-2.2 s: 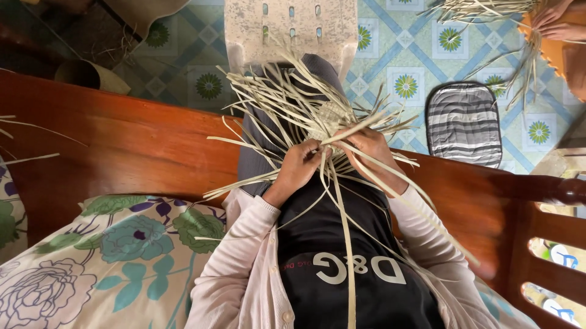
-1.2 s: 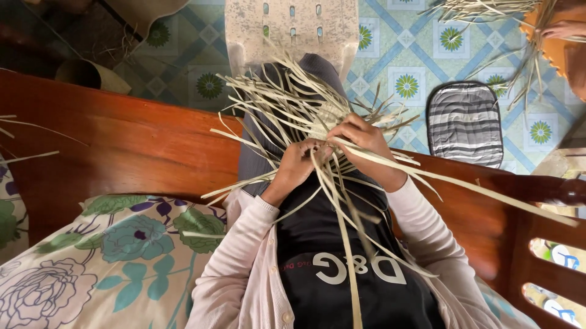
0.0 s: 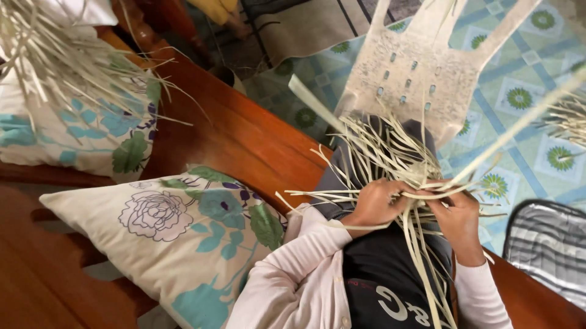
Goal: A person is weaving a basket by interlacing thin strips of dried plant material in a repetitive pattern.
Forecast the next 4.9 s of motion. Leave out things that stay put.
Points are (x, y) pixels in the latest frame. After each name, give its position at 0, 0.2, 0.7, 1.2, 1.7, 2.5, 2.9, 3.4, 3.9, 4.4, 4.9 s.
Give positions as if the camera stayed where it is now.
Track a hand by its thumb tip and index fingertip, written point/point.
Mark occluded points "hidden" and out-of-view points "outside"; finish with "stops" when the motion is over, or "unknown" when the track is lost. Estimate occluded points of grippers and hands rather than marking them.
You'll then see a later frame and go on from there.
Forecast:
partly woven straw basket with loose strips: (412, 178) (412, 178) (411, 180) (407, 179) (408, 178) (405, 174) (400, 181) (408, 177) (414, 178) (416, 178) (412, 182)
left hand: (409, 197)/(415, 191) (407, 192)/(413, 188) (402, 198)/(406, 197) (405, 193)/(398, 197) (405, 195)/(402, 192) (411, 188)/(413, 189) (404, 188)/(406, 181) (401, 185)/(395, 193) (405, 180)/(401, 190) (409, 183)/(399, 197) (416, 193)/(408, 202)
right hand: (420, 190)/(427, 188) (420, 192)/(428, 196) (430, 196)/(423, 199) (420, 179)/(423, 180) (413, 195)/(412, 192) (430, 201)/(426, 203) (490, 197)/(480, 205) (419, 201)/(420, 190) (381, 209)/(391, 199) (566, 279)/(497, 238) (426, 198)/(424, 202)

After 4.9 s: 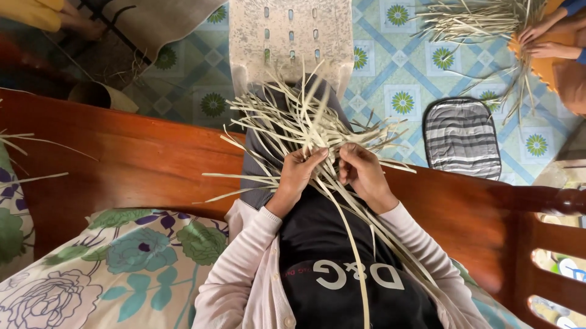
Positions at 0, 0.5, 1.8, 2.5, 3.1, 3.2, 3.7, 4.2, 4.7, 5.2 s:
left hand: (329, 150)/(327, 160) (331, 153)/(330, 161) (235, 165)/(240, 168) (317, 151)/(317, 160) (324, 158)/(326, 155) (322, 158)/(327, 154) (319, 162)/(317, 152) (319, 159)/(324, 153) (323, 160)/(325, 158) (326, 159)/(330, 158)
right hand: (341, 149)/(341, 153) (315, 172)/(317, 175) (324, 165)/(321, 140) (335, 162)/(330, 136) (333, 145)/(332, 142) (332, 143)/(332, 142) (328, 163)/(332, 156) (332, 163)/(335, 157) (325, 158)/(334, 156) (346, 179)/(331, 164)

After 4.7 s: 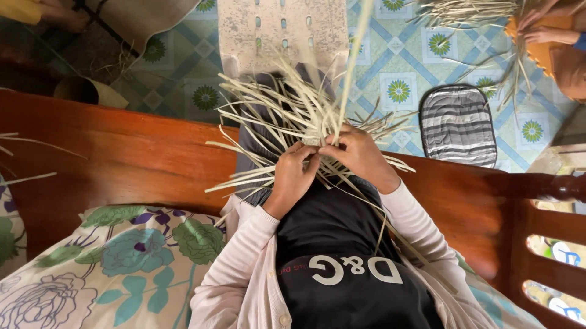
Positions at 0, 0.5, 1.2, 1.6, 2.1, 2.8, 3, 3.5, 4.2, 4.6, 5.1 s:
left hand: (317, 152)/(319, 150) (320, 151)/(324, 151) (319, 148)/(322, 150) (325, 151)/(324, 151) (324, 149)/(323, 157) (329, 150)/(327, 148) (330, 150)/(329, 148) (329, 146)/(324, 157) (332, 150)/(325, 153) (318, 140)/(321, 148) (310, 150)/(299, 152)
right hand: (319, 151)/(328, 148) (340, 172)/(325, 156) (330, 158)/(332, 156) (332, 139)/(331, 138) (335, 156)/(332, 155) (328, 143)/(329, 132) (325, 147)/(329, 137) (335, 163)/(330, 163) (332, 173)/(337, 169) (339, 153)/(329, 143) (339, 151)/(321, 142)

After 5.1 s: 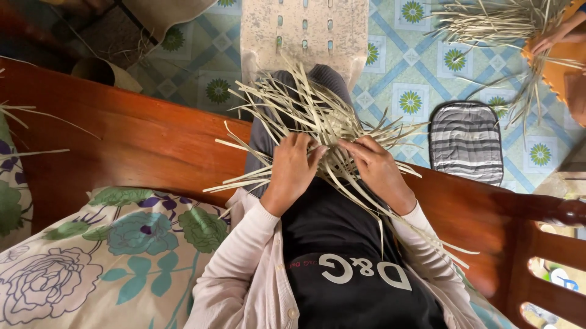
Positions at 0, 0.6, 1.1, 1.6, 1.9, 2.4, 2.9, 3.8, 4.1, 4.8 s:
left hand: (325, 148)/(314, 150) (332, 152)/(331, 156) (332, 156)/(330, 156) (334, 160)/(335, 159) (330, 157)/(333, 155) (333, 155)/(337, 154) (332, 152)/(337, 148) (335, 151)/(337, 153) (338, 152)/(339, 148) (339, 152)/(332, 166)
right hand: (354, 153)/(338, 141) (356, 164)/(355, 143) (357, 164)/(356, 148) (339, 149)/(339, 147) (332, 153)/(343, 153) (341, 159)/(339, 155) (333, 157)/(340, 155) (344, 153)/(343, 152) (337, 143)/(341, 140) (342, 150)/(347, 148)

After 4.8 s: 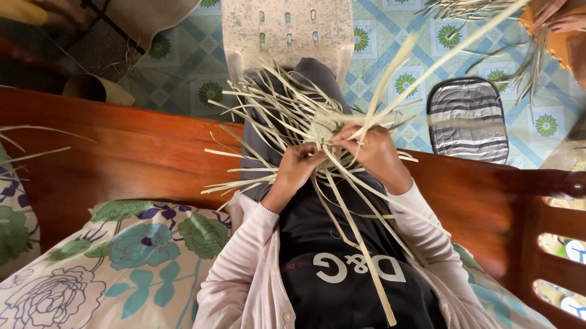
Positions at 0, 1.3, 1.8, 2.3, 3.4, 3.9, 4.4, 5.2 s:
left hand: (330, 148)/(324, 163) (326, 142)/(326, 151) (319, 136)/(318, 156) (243, 92)/(257, 88) (315, 145)/(317, 149) (318, 148)/(318, 152) (323, 154)/(322, 154) (323, 148)/(324, 149)
right hand: (331, 146)/(336, 143) (350, 164)/(351, 169) (325, 156)/(328, 145) (328, 154)/(322, 134) (335, 154)/(341, 139) (339, 155)/(326, 153) (324, 145)/(333, 142) (333, 155)/(329, 152)

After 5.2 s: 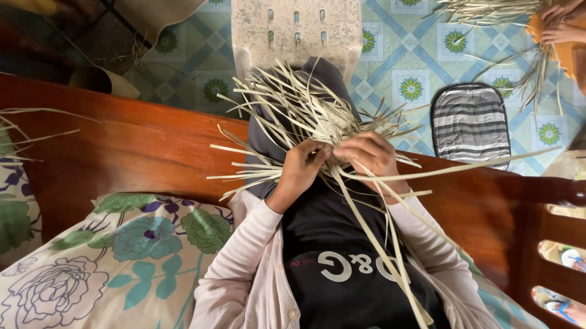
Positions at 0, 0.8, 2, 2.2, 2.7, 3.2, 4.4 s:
right hand: (341, 153)/(336, 150) (342, 158)/(340, 156) (344, 152)/(342, 148) (338, 150)/(336, 135) (349, 158)/(347, 154) (342, 151)/(334, 141) (338, 140)/(332, 134)

